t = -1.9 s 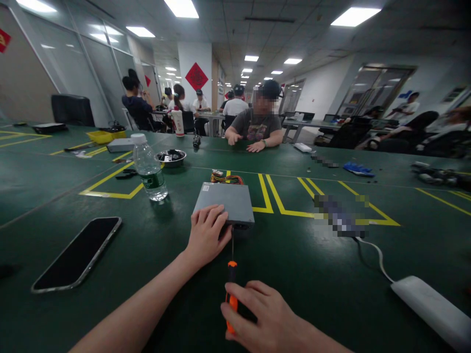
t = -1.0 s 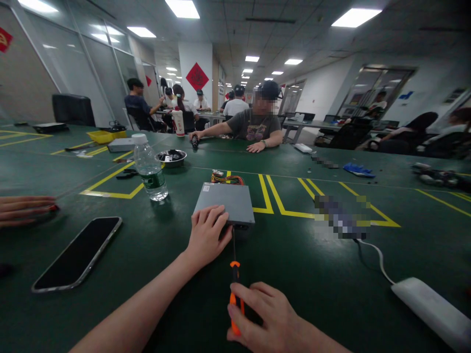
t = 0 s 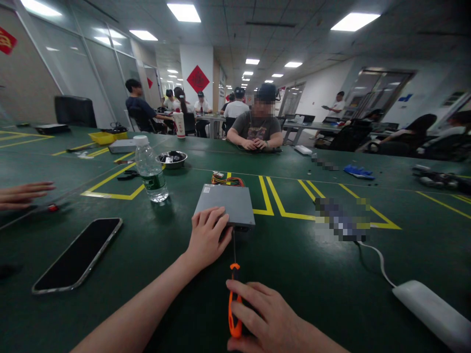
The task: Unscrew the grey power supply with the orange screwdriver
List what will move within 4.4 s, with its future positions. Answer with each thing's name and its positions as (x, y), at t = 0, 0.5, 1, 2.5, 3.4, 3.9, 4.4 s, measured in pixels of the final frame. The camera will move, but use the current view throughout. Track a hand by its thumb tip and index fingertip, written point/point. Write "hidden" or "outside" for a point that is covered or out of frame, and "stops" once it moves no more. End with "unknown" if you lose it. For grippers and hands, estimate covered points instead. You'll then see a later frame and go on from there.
orange and black screwdriver: (235, 278) (234, 278) (236, 278) (236, 278) (244, 277) (239, 295) (239, 294)
left hand: (229, 228)/(230, 219) (229, 228)/(230, 218) (229, 229)/(230, 219) (229, 228)/(230, 219) (228, 228)/(234, 216) (223, 237)/(230, 225) (223, 237)/(230, 225)
right hand: (228, 344)/(229, 308) (228, 342)/(224, 306) (230, 343)/(228, 306) (233, 349)/(233, 302) (250, 306)/(240, 288) (236, 317)/(236, 293) (230, 305)/(236, 297)

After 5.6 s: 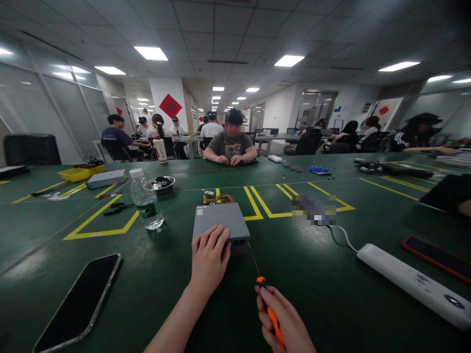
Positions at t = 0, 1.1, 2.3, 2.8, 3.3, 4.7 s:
orange and black screwdriver: (263, 288) (266, 284) (263, 287) (264, 285) (265, 285) (248, 290)
right hand: (260, 286)/(260, 301) (264, 291)/(261, 280) (257, 282)/(256, 291) (260, 285)/(259, 286) (262, 291)/(262, 279) (246, 282)/(240, 287)

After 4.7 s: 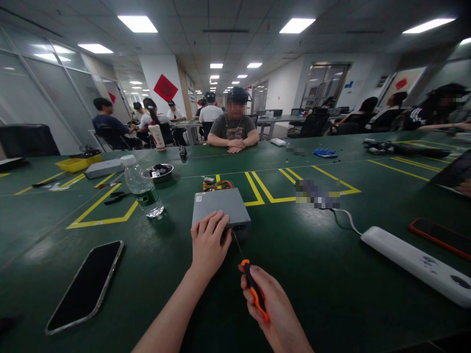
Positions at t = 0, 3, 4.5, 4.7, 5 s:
orange and black screwdriver: (248, 275) hidden (242, 269) (241, 270) (238, 271)

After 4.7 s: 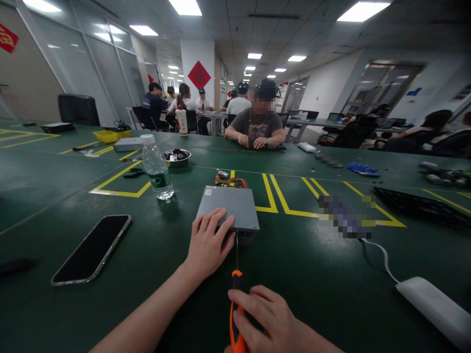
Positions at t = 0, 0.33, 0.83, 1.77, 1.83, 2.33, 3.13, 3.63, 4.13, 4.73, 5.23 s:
orange and black screwdriver: (237, 285) (234, 285) (235, 282) (239, 285) (240, 286) (249, 284) (249, 287) (252, 286) (246, 288) (270, 293) (272, 289)
right hand: outside/(234, 321) (236, 333)/(225, 319) (238, 320)/(225, 313) (234, 352)/(235, 322) (234, 350)/(238, 326) (262, 319)/(246, 300) (246, 317)/(248, 293) (250, 317)/(252, 287) (242, 317)/(249, 289) (274, 319)/(275, 295) (274, 316)/(275, 293)

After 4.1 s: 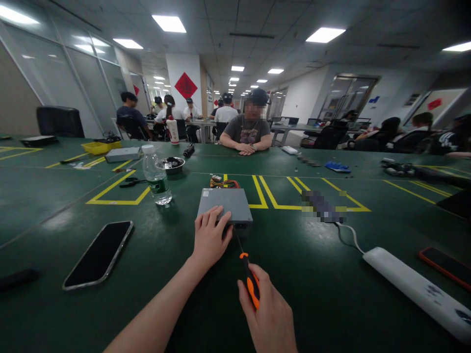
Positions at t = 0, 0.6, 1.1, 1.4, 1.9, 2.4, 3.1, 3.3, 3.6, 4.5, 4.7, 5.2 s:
orange and black screwdriver: (246, 265) (265, 266) (266, 264) (269, 264) (265, 264) (266, 264) (265, 265) (261, 265) (268, 261) stops
right hand: (244, 284)/(248, 266) (268, 283)/(269, 268) (269, 282)/(269, 267) (272, 281)/(272, 267) (267, 282)/(268, 268) (270, 282)/(270, 268) (268, 288)/(263, 267) (263, 290)/(263, 272) (273, 286)/(268, 266) (268, 292)/(265, 268) stops

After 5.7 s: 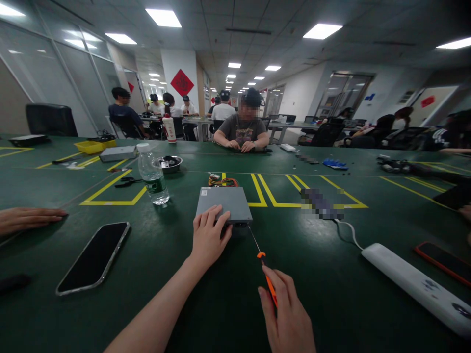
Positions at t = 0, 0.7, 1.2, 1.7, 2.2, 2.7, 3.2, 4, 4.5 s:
orange and black screwdriver: (264, 264) (253, 266) (255, 261) (257, 260) (244, 267) hidden hidden (240, 268) (245, 267)
right hand: (264, 292)/(264, 268) (262, 286)/(254, 272) (264, 279)/(256, 265) (267, 276)/(257, 263) (240, 296)/(237, 291) unknown

